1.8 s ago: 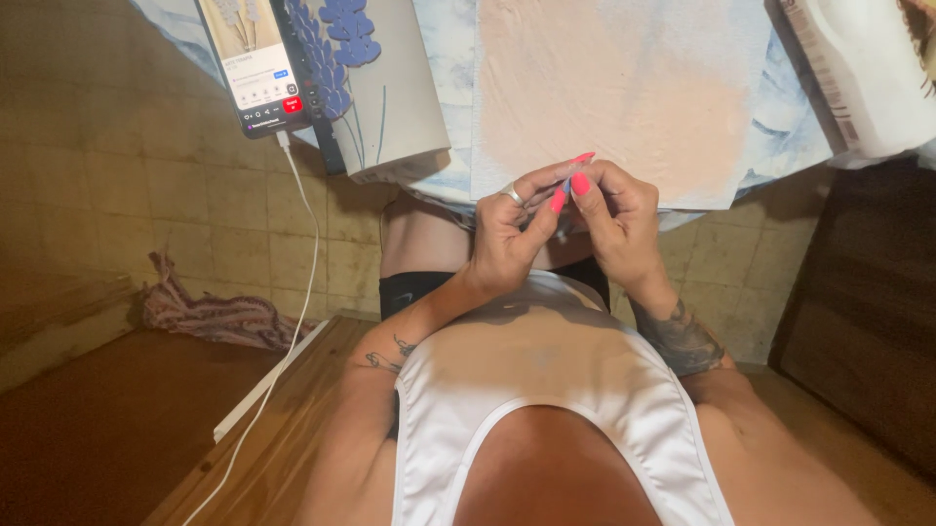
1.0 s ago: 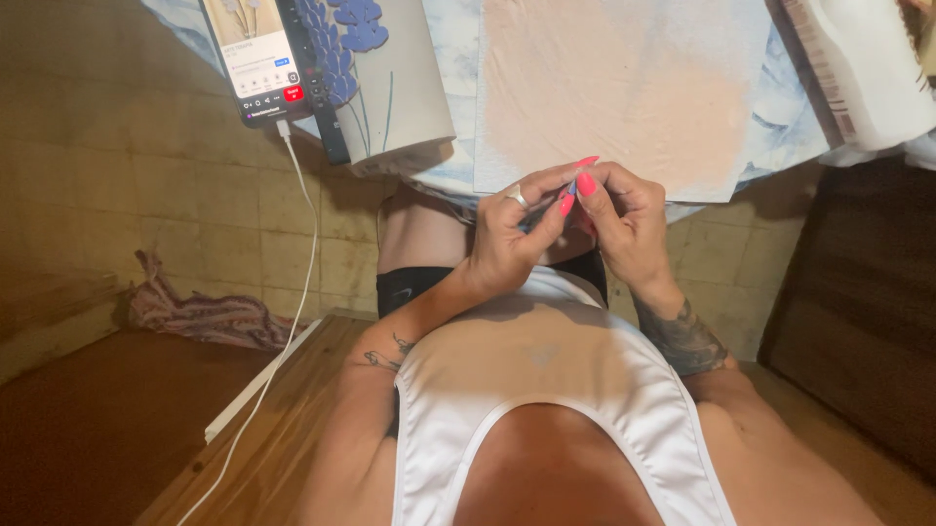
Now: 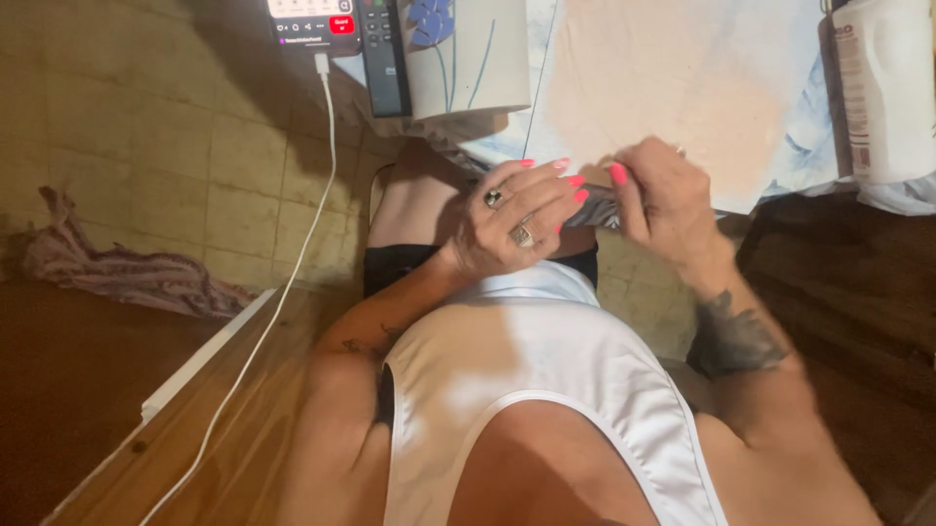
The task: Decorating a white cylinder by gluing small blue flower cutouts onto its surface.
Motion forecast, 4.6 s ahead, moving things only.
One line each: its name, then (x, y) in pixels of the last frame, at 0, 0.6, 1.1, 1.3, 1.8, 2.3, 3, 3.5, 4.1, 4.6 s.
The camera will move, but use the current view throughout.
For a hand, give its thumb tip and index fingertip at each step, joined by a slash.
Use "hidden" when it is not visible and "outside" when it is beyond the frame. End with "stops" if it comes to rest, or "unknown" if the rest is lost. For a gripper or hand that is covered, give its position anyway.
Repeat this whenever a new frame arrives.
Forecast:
white glue bottle with dark nozzle: (888, 85) (888, 85) (888, 85) (888, 85) (919, 100) (859, 179) (864, 177) (866, 181) (857, 177) (915, 125)
small blue petal cutout: hidden hidden (673, 244) (687, 220) (701, 200) (719, 177) (709, 175) (706, 175) (705, 177) (720, 198)
thin wooden toothpick: hidden (614, 191) (855, 153) outside hidden hidden hidden hidden hidden hidden
left hand: (559, 213)/(586, 198) (596, 231)/(602, 207) (682, 253)/(675, 243) (684, 228)/(694, 212) (713, 191)/(708, 165) (729, 174)/(691, 174) (719, 182)/(693, 160) (712, 168)/(691, 163) (710, 174)/(691, 163) (673, 187)/(742, 198)
right hand: (610, 168)/(610, 167) (653, 203)/(651, 196) (690, 235)/(683, 231) (852, 108)/(910, 51) (912, 127)/outside outside (934, 246)/outside outside/(927, 167) outside/(931, 194) (912, 177)/outside

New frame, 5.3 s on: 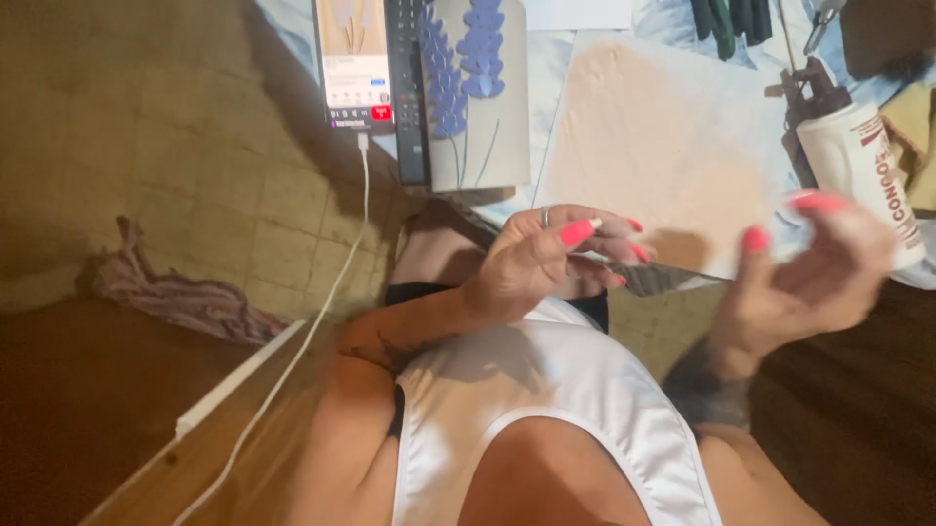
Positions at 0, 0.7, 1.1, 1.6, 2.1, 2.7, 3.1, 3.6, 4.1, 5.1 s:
small blue petal cutout: (595, 224) (557, 197) (537, 171) (510, 139) (483, 107) (485, 105) stops
left hand: (583, 230)/(632, 233) (549, 203)/(581, 192) (548, 196)/(561, 195) (517, 202)/(551, 177) (397, 180)/(413, 155) (440, 129)/(454, 107) (440, 122)/(460, 97) (446, 123)/(462, 103) (451, 126)/(463, 98) (449, 123)/(463, 91)
right hand: (768, 221)/(814, 208) (570, 205)/(594, 177) (559, 190)/(550, 200) (534, 178)/(541, 158) (491, 110)/(485, 74) (487, 106)/(483, 76) (480, 102)/(493, 83) (479, 95)/(491, 82) (482, 93)/(491, 85) (495, 96)/(490, 87)

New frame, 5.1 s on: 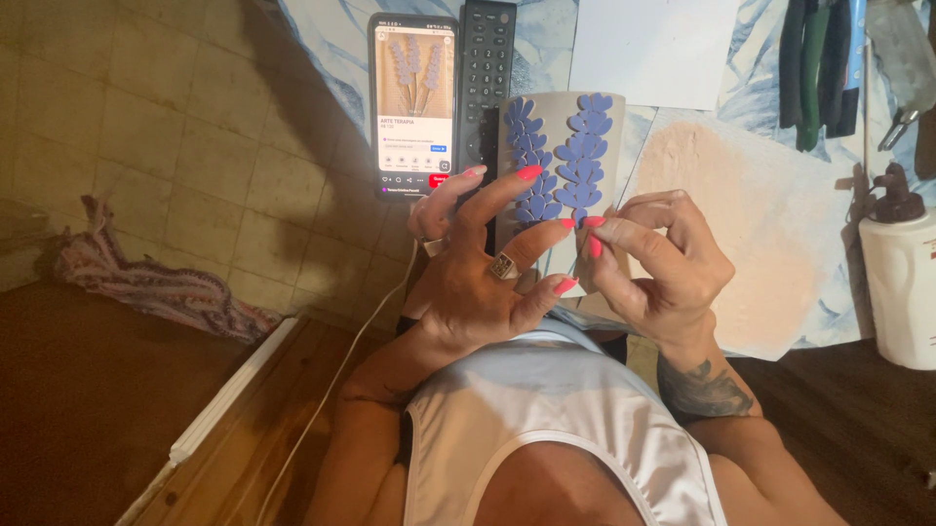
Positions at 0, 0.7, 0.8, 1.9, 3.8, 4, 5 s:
left hand: (563, 281)/(570, 228) (565, 278)/(568, 225) (563, 280)/(568, 225) (554, 280)/(559, 226) (446, 290)/(421, 259) (482, 338)/(473, 310) (593, 373)/(614, 364)

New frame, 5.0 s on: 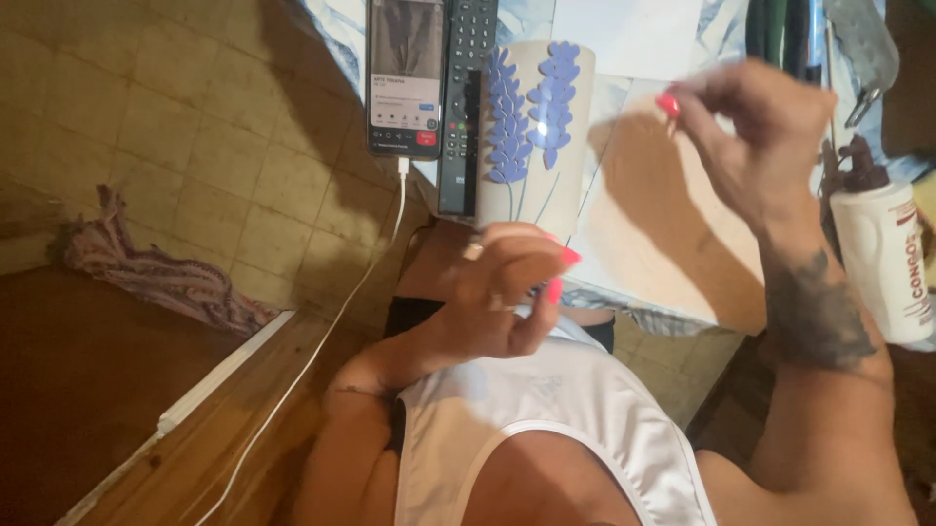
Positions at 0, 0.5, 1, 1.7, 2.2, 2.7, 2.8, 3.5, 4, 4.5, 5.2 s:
small blue petal cutout: hidden hidden hidden hidden (652, 270) (655, 265) (655, 265) (647, 264) (645, 265) (706, 243) (700, 201)
thin wooden toothpick: (671, 124) (666, 302) hidden hidden hidden hidden hidden hidden hidden hidden hidden
left hand: (549, 278)/(566, 262) (654, 337)/(660, 313) (681, 303)/(695, 271) (685, 279)/(698, 261) (677, 285)/(685, 264) (687, 291)/(697, 266) (681, 287)/(690, 262) (666, 280)/(677, 257) (662, 278)/(673, 257) (655, 297)/(665, 236) (629, 295)/(650, 261)
right hand: (666, 88)/(675, 94) (679, 297)/(685, 290) (674, 285)/(689, 265) (675, 269)/(696, 244) (669, 273)/(683, 254) (681, 268)/(685, 251) (681, 268)/(685, 251) (674, 268)/(678, 253) (669, 267)/(675, 253) (716, 240)/(730, 227) (689, 192)/(693, 191)

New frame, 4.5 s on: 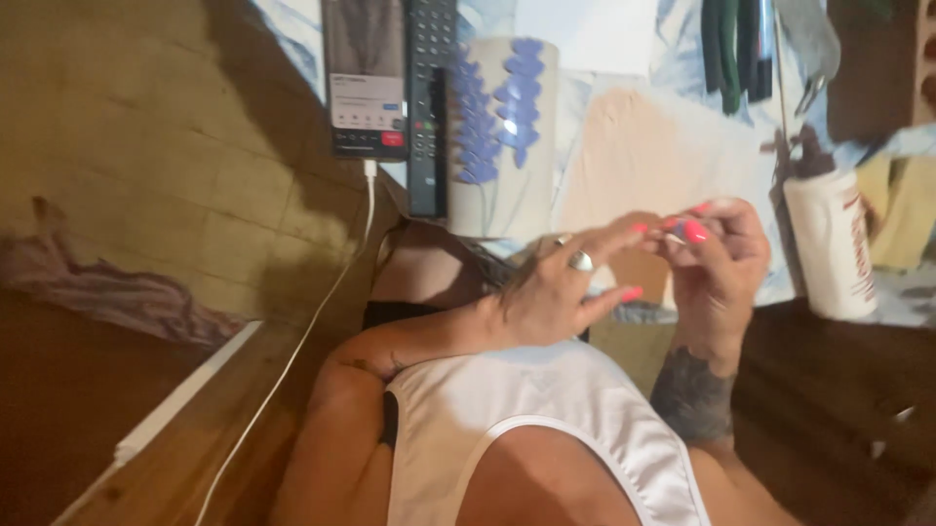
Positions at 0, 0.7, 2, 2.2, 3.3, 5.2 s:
white glue bottle with dark nozzle: (831, 237) (831, 237) (831, 237) (831, 237) (831, 237) (834, 328)
small blue petal cutout: (679, 229) (658, 183) (686, 325) (689, 327) (623, 286) (674, 328)
left hand: (635, 286)/(644, 226) (609, 284)/(628, 250) (687, 338)/(678, 324) (688, 336)/(680, 327) (619, 294)/(624, 290) (676, 330)/(664, 325)
right hand: (690, 227)/(702, 214) (663, 181)/(667, 179) (704, 333)/(745, 340) (709, 337)/(749, 345) (636, 283)/(668, 281) (866, 339)/(900, 344)

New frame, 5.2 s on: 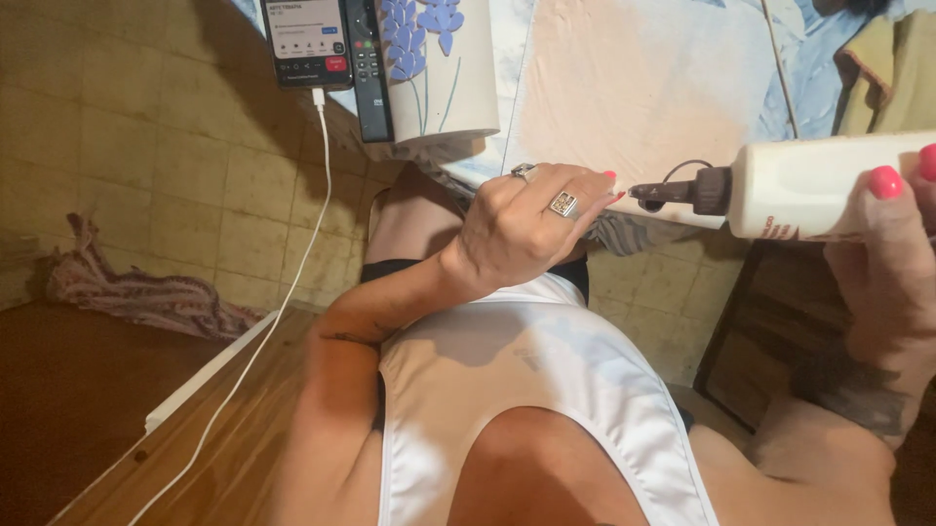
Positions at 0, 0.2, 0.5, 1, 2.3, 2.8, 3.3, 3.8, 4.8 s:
white glue bottle with dark nozzle: (819, 187) (814, 191) (810, 190) (808, 190) (780, 73) stops
small blue petal cutout: (617, 188) (619, 190) (618, 192) (618, 196) hidden (445, 49) (439, 44) stops
left hand: (616, 186)/(602, 183) (615, 187)/(602, 191) (614, 186)/(593, 195) (606, 181)/(590, 208) (399, 76)/(414, 83) (354, 38)/(356, 15) (383, 89)/(391, 21) (394, 95)/(400, 22) (415, 96)/(407, 18)
right hand: (856, 193)/(890, 180) (851, 201)/(874, 186) (856, 199)/(859, 184) (846, 190)/(858, 184) (448, 110)/(452, 106) (448, 45)/(455, 38) (444, 44)/(446, 37) (467, 58)/(477, 51) (447, 58)/(452, 53)

